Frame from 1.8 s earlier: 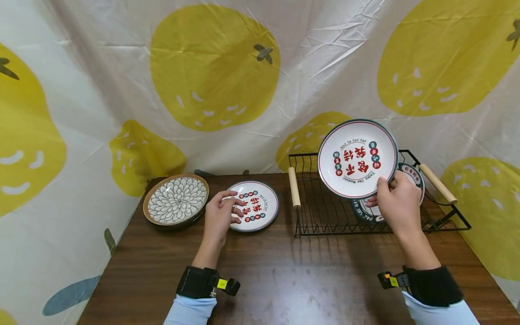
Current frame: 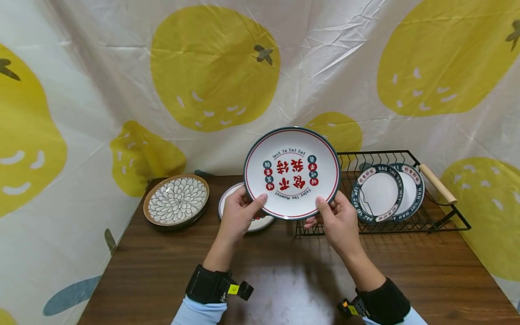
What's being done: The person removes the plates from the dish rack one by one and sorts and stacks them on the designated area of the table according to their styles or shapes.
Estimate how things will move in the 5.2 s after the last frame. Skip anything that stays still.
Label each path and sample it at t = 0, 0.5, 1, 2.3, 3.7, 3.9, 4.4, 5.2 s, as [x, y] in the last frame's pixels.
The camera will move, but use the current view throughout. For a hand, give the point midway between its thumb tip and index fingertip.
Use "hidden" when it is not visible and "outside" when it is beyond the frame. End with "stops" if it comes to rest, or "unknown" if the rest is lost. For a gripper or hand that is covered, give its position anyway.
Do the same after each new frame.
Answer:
white plate with red Chinese characters: [292, 173] [292, 173] [288, 172] [250, 180] [247, 203] stops
left hand: [261, 189] [260, 189] [257, 188] [232, 194] [227, 218] [225, 221] [233, 212] [241, 198]
right hand: [309, 192] [309, 191] [306, 189] [314, 189] [320, 190] [320, 190] [352, 186] [387, 196]

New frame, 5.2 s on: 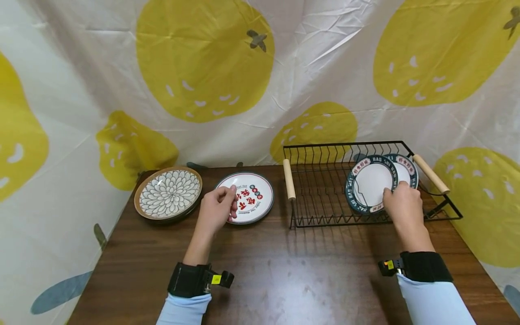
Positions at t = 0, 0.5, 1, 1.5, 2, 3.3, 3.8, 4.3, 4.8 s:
white plate with teal lettered rim: [372, 184] [379, 176] [367, 152] [342, 150] [312, 146] [285, 157] [283, 159] stops
left hand: [235, 191] [235, 193] [237, 192] [241, 183] [253, 176] stops
right hand: [381, 188] [387, 181] [377, 163] [351, 164] [323, 164] [298, 175] stops

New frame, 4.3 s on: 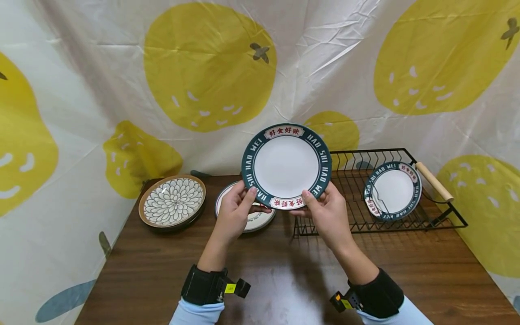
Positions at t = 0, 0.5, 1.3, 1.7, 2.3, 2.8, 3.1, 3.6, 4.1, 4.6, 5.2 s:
white plate with teal lettered rim: [286, 167] [286, 168] [245, 183] [241, 198] [242, 206] [242, 208] [244, 209] stops
white plate with teal lettered rim: [392, 190] [392, 190] [392, 190] [392, 190] [392, 190] [392, 190] [392, 190] [393, 190] [386, 188] [386, 188] [395, 159]
left hand: [255, 181] [255, 184] [225, 197] [224, 206] [224, 211] [221, 222] [221, 221] [220, 212] [226, 211] [227, 211] [233, 203]
right hand: [298, 181] [298, 182] [329, 177] [342, 177] [368, 181] [394, 186] [398, 191] [402, 190] [391, 183] [392, 186] [402, 167]

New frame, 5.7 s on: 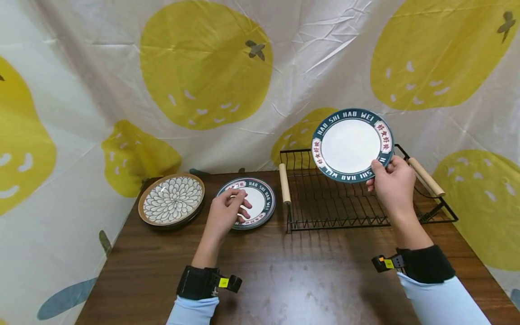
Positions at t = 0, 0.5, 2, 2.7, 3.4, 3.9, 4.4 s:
white plate with teal lettered rim: [353, 145] [311, 152] [288, 165] [286, 163] [242, 181] [242, 200] [241, 201]
left hand: [244, 191] [256, 181] [261, 183] [259, 181] [226, 194] [227, 208] [228, 214]
right hand: [362, 160] [326, 166] [300, 179] [298, 180] [313, 178] [313, 179] [311, 182]

